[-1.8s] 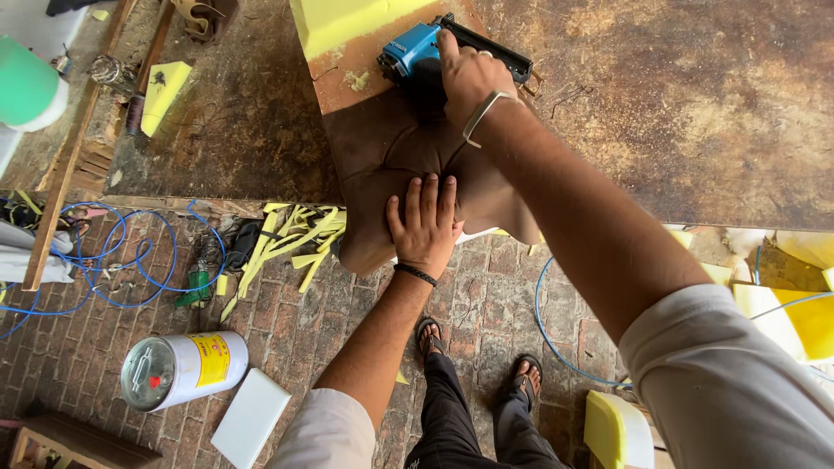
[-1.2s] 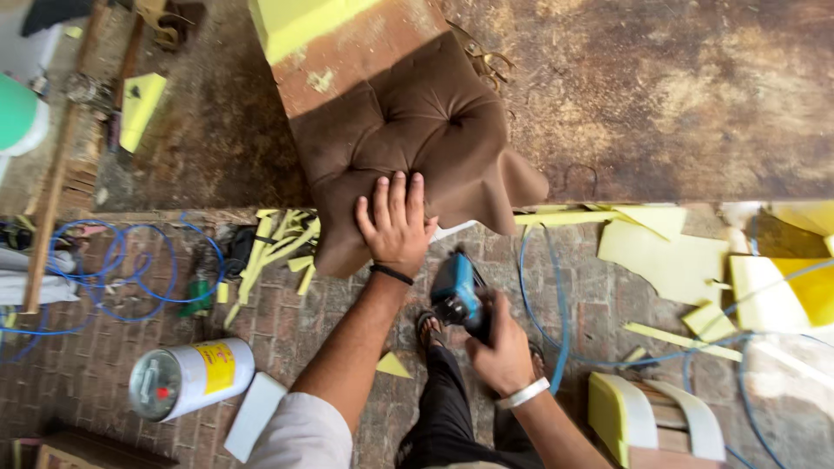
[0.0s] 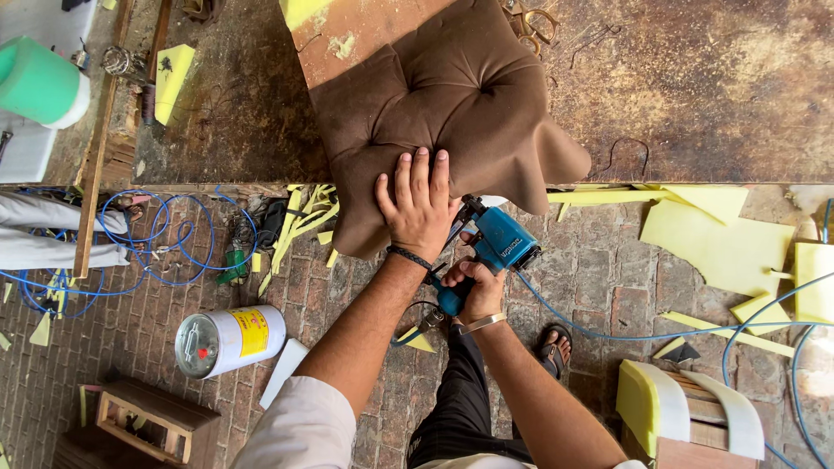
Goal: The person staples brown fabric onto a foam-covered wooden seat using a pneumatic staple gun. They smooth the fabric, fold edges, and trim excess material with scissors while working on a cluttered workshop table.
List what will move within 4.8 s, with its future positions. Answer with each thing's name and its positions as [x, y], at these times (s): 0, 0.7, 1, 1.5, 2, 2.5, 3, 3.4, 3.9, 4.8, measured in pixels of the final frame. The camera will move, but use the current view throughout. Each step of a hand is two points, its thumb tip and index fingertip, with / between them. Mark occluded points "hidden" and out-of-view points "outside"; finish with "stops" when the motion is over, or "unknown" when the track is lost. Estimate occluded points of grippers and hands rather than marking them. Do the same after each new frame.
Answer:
blue pneumatic staple gun: [485, 254] [477, 254] [493, 255] [470, 253] [381, 102] [371, 78] [400, 280] [385, 276] [409, 279] [419, 283]
foam-covered wooden seat: [410, 78] [414, 67] [407, 66] [407, 66] [392, 58] [407, 73] [408, 85] [418, 114] [379, 150] [367, 155]
brown tufted fabric: [437, 120] [442, 116] [439, 122] [439, 122] [412, 144] [429, 141] [447, 126] [448, 142] [414, 187] [399, 187]
left hand: [458, 191]/[442, 152] [458, 197]/[444, 147] [405, 232]/[344, 210] [361, 308]/[351, 294] [390, 229]/[381, 224] [377, 217]/[370, 215] [379, 220]/[373, 215] [379, 226]/[369, 215] [338, 241]/[334, 221] [346, 253]/[350, 213]
right hand: [466, 263]/[465, 237] [456, 262]/[456, 242] [472, 267]/[471, 240] [448, 260]/[456, 231] [371, 160]/[356, 79] [342, 135]/[340, 56] [383, 291]/[391, 267] [367, 280]/[371, 265] [394, 284]/[398, 264] [406, 286]/[406, 285]

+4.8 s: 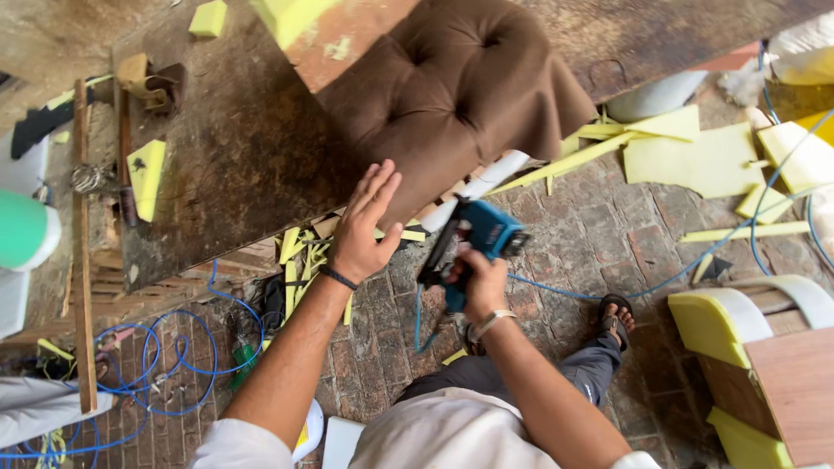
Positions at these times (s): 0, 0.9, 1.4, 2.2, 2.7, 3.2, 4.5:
blue pneumatic staple gun: [472, 245] [613, 134] [562, 165] [513, 188] [486, 186] [526, 229] [491, 222]
foam-covered wooden seat: [410, 78] outside outside [416, 6] [410, 8] [424, 23] [419, 26]
brown tufted fabric: [450, 102] outside outside outside outside outside [503, 23]
left hand: [397, 225]/[395, 172] [566, 50]/[597, 11] [532, 126]/[588, 86] [507, 123]/[589, 82] [542, 103]/[588, 79] [534, 127]/[543, 124] [500, 129]/[502, 139]
right hand: [463, 246]/[461, 249] [585, 121]/[586, 128] [530, 131]/[545, 135] [481, 186]/[502, 173] [459, 191]/[475, 180] [501, 215]/[513, 213] [475, 217]/[480, 208]

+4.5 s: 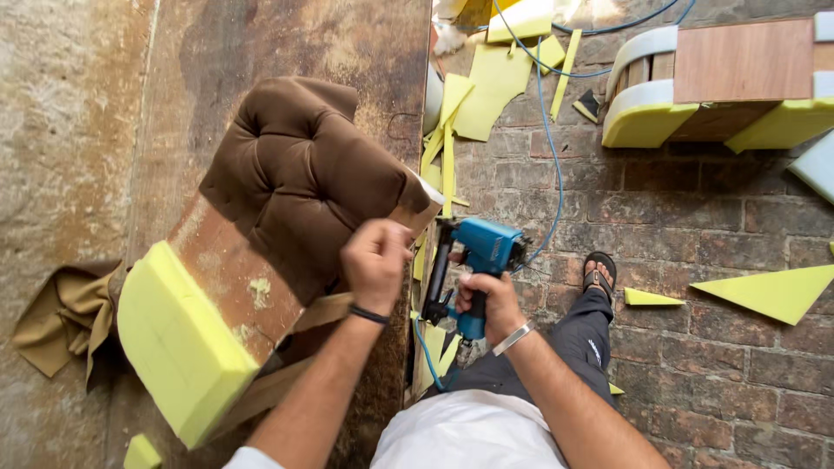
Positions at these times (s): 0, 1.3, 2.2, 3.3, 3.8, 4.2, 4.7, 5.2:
blue pneumatic staple gun: [474, 261] [454, 249] [497, 209] [329, 90] [327, 99] stops
foam-covered wooden seat: [267, 248] [264, 245] [230, 230] [167, 283] [176, 303] [158, 353] [168, 380] [189, 356]
brown tufted fabric: [306, 176] [306, 177] [272, 158] [229, 252] [233, 270] [218, 345] [225, 361] [239, 351]
left hand: [393, 216]/[403, 219] [410, 221]/[407, 226] [391, 128]/[347, 100] [290, 243]/[242, 263] [284, 368]/[290, 406] [288, 410]/[290, 394] [234, 363]/[199, 388] [254, 342]/[200, 392]
right hand: [464, 275]/[456, 266] [449, 268]/[443, 257] [481, 237]/[473, 211] [311, 148]/[296, 141] [158, 178]/[179, 225] [138, 351]/[131, 373] [290, 296]/[254, 264] [317, 277]/[325, 264]

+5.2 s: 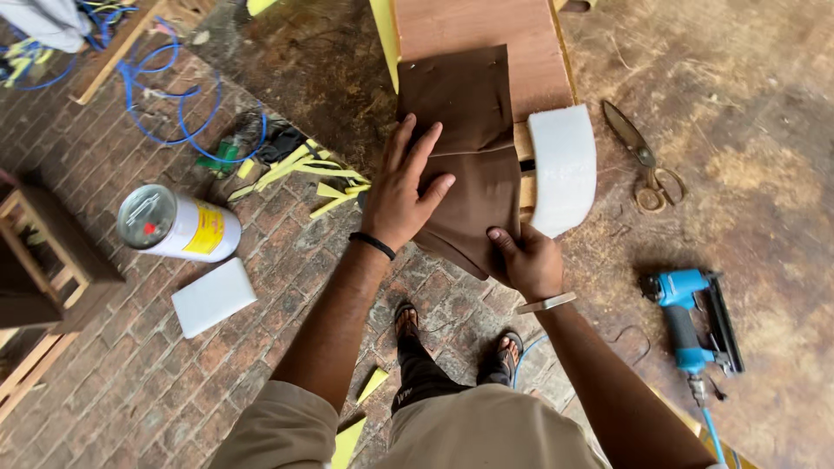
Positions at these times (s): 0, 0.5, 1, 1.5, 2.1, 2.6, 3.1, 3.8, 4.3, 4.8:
blue pneumatic staple gun: [691, 319] [691, 319] [661, 286] [511, 252] [479, 71] [484, 87] [484, 87] [484, 87] [472, 76] [530, 213]
foam-covered wooden seat: [482, 104] [487, 109] [486, 113] [484, 116] [471, 120] [481, 114] [479, 120] [481, 116] [470, 106] [475, 98]
brown tufted fabric: [459, 156] [460, 156] [459, 157] [457, 151] [458, 187] [463, 180] [481, 195] [470, 183] [477, 191] [458, 144]
left hand: [458, 177]/[438, 119] [480, 219]/[437, 138] [481, 223]/[438, 140] [478, 226]/[439, 143] [421, 203]/[425, 155] [416, 229]/[420, 177] [460, 232]/[460, 208] [472, 217]/[462, 175] [475, 201]/[465, 145] [479, 202]/[464, 149]
right hand: [495, 234]/[507, 239] [589, 275]/[602, 264] [630, 306]/[678, 298] [509, 272]/[519, 246] [475, 116]/[480, 31] [489, 277]/[501, 270] [558, 199]/[606, 195] [507, 211]/[525, 201] [487, 141]/[513, 70] [522, 256]/[544, 216]

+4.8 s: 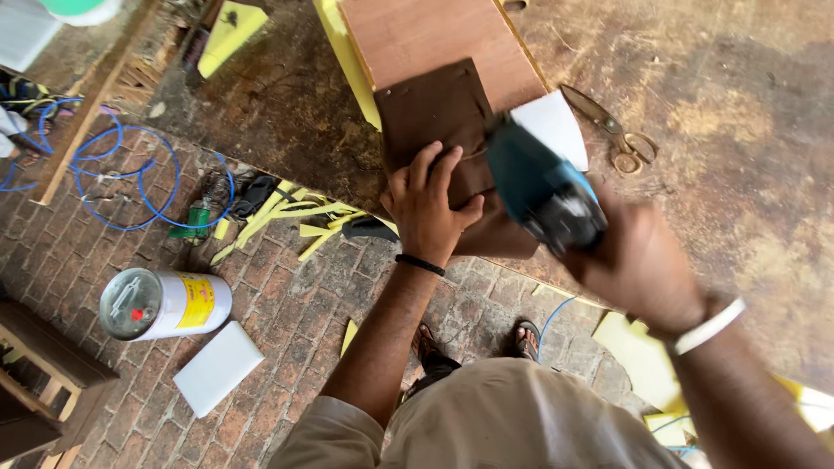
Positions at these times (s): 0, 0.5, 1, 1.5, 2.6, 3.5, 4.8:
blue pneumatic staple gun: [547, 193] [520, 248] [530, 249] [613, 220] [628, 245] [628, 245] [560, 256]
foam-covered wooden seat: [456, 104] [449, 102] [452, 100] [464, 119] [474, 140] [487, 116] [489, 114]
brown tufted fabric: [450, 150] [457, 154] [459, 156] [456, 168] [461, 171] [477, 156] [486, 148]
left hand: [481, 198]/[457, 152] [480, 199]/[456, 152] [475, 200]/[456, 153] [427, 258]/[429, 248] [482, 241]/[475, 235] [501, 228]/[491, 168] [508, 204]/[496, 168]
right hand: [545, 235]/[554, 193] [510, 285]/[520, 285] [522, 288]/[534, 284] [599, 241]/[606, 206] [499, 227]/[506, 219] [522, 211]/[538, 208] [539, 278]/[545, 271]

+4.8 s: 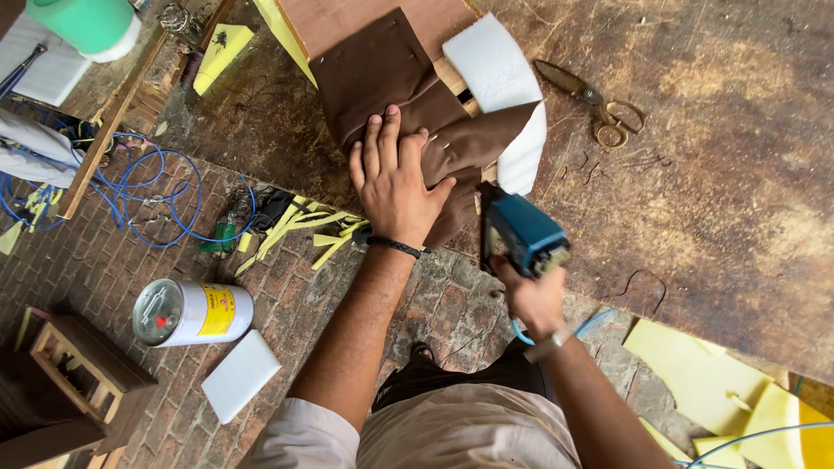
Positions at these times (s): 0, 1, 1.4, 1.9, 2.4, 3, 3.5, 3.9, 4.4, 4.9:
blue pneumatic staple gun: [521, 237] [482, 233] [483, 219] [491, 221] [493, 211] [501, 253] [495, 239] [610, 209] [614, 227] [614, 227]
foam-covered wooden seat: [407, 78] [405, 79] [407, 76] [394, 66] [387, 64] [402, 72] [403, 72] [391, 49] [394, 51] [399, 69]
brown tufted fabric: [410, 117] [409, 119] [411, 116] [403, 104] [398, 103] [401, 104] [405, 109] [392, 102] [386, 102] [389, 116]
brass-handled scissors: [594, 102] [594, 102] [594, 102] [594, 102] [594, 102] [594, 102] [594, 102] [594, 102] [585, 91] [550, 263]
left hand: [449, 180]/[422, 137] [437, 192]/[422, 133] [437, 193]/[422, 132] [451, 189]/[422, 134] [440, 185]/[425, 133] [441, 195]/[424, 136] [441, 197]/[422, 140] [476, 185]/[473, 113] [449, 157]/[468, 136] [474, 191]/[477, 192]
right hand: [499, 264]/[508, 256] [465, 255]/[470, 240] [471, 250]/[478, 250] [484, 250]/[496, 253] [486, 242]/[503, 243] [475, 274]/[482, 264] [491, 270]/[499, 257] [591, 227]/[596, 189] [587, 111]/[613, 113] [514, 304]/[523, 316]

